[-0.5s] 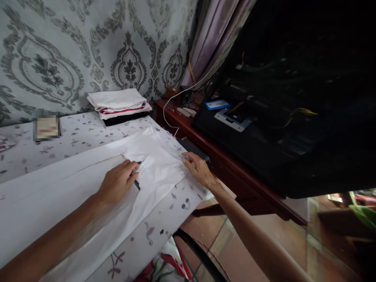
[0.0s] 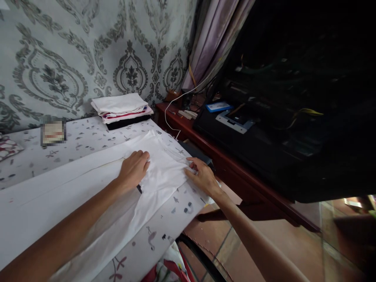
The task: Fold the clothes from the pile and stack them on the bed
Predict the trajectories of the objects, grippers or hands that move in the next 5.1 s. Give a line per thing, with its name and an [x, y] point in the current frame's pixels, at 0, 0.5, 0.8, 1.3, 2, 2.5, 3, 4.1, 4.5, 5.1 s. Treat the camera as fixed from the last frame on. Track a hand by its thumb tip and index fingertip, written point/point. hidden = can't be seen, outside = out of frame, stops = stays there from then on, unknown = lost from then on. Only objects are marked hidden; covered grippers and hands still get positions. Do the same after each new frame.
white T-shirt with dark print: [97, 201] [97, 199] [98, 197] [90, 202] [89, 208] [87, 210] [88, 207] [88, 208] [87, 209] [89, 212]
left hand: [146, 162]/[147, 163] [152, 155]/[152, 158] [151, 154]/[152, 157] [136, 164]/[133, 168] [121, 164]/[129, 162] [113, 170]/[125, 168] [112, 172]/[117, 172] [119, 169]/[122, 169] [122, 162]/[128, 161] [40, 242]/[38, 246]
right hand: [186, 169]/[185, 160] [189, 168]/[186, 162] [189, 169]/[186, 163] [174, 168]/[169, 163] [161, 162]/[157, 151] [153, 165]/[152, 153] [132, 166]/[127, 163] [129, 165]/[122, 167] [129, 167]/[124, 169] [120, 179]/[118, 179]

